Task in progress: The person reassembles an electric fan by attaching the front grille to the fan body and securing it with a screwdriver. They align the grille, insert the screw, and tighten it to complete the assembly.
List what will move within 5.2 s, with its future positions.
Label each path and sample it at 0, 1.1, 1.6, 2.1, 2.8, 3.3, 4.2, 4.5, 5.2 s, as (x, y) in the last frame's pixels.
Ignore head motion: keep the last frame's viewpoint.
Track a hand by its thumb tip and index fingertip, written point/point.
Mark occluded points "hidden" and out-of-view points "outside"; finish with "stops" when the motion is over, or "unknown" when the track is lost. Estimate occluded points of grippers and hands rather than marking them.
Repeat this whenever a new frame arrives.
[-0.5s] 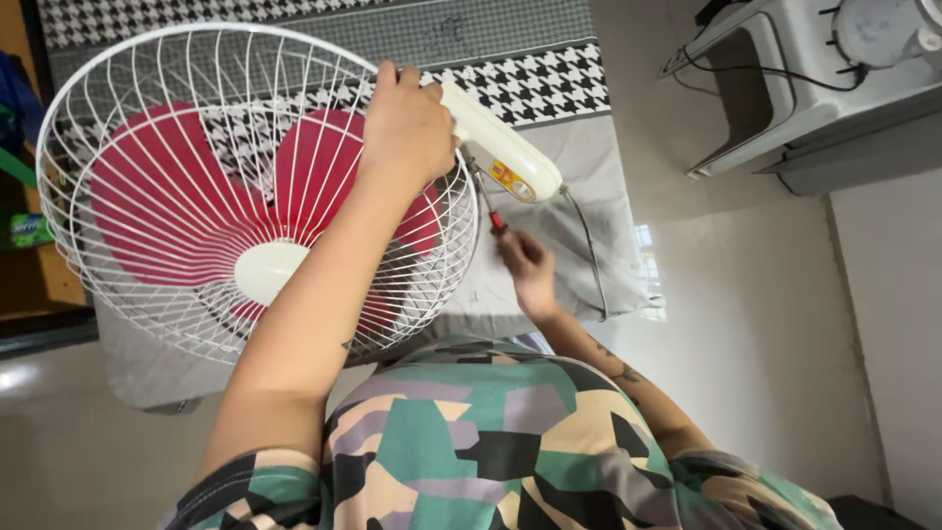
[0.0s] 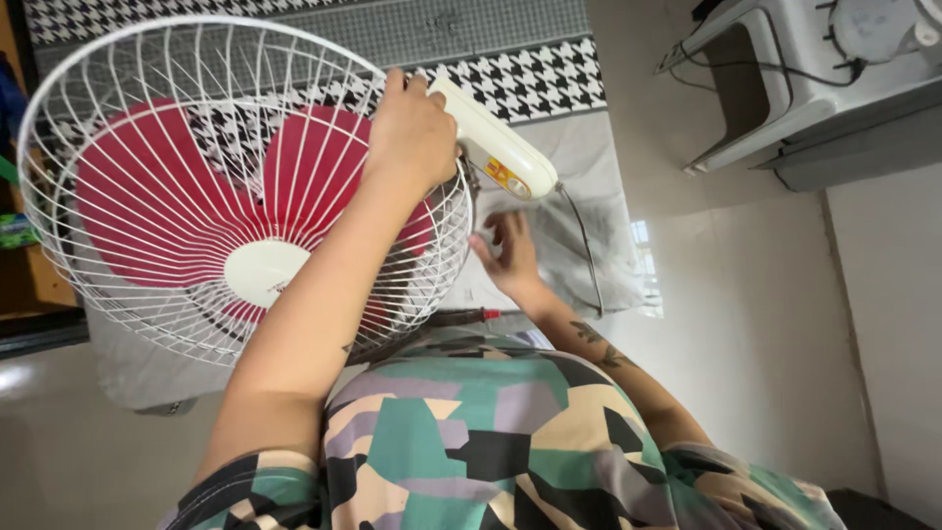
screwdriver with red and black handle: (478, 315) (501, 245) (493, 223) (494, 227) (489, 232) (489, 232) (494, 226) (487, 228) (483, 229)
right hand: (470, 235)/(487, 225) (504, 267)/(510, 235) (492, 245)/(501, 225) (491, 247)/(499, 229) (488, 252)/(489, 234) (487, 252)/(491, 234) (497, 244)/(503, 238) (495, 240)/(479, 244) (494, 240)/(479, 239)

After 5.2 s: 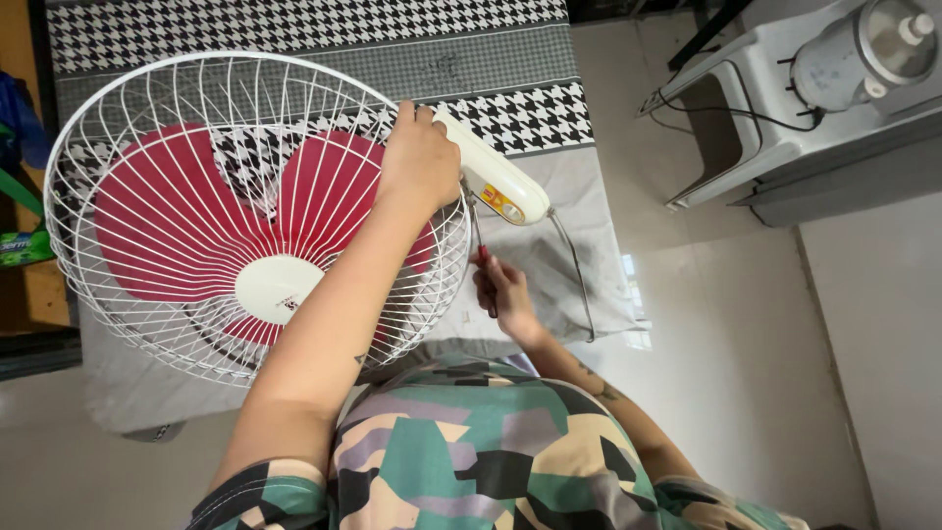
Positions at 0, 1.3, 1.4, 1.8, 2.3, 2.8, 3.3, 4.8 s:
white electric fan with red blades: (277, 219) (269, 219) (269, 221) (273, 222) (278, 225) (257, 239) (250, 246) (269, 305)
screwdriver with red and black handle: (481, 250) (485, 249) (486, 248) (482, 249) (505, 259) hidden hidden (463, 374)
left hand: (455, 178)/(432, 157) (443, 170)/(431, 155) (445, 168)/(432, 155) (446, 178)/(432, 153) (448, 172)/(433, 157) (433, 266)/(403, 203) (425, 261)/(399, 208) (351, 505)/(313, 466)
right hand: (491, 261)/(476, 261) (488, 272)/(488, 265) (489, 268)/(495, 264) (497, 262)/(479, 271) (507, 276)/(514, 265) (438, 279)/(449, 201) (423, 286)/(441, 196) (411, 479)/(428, 445)

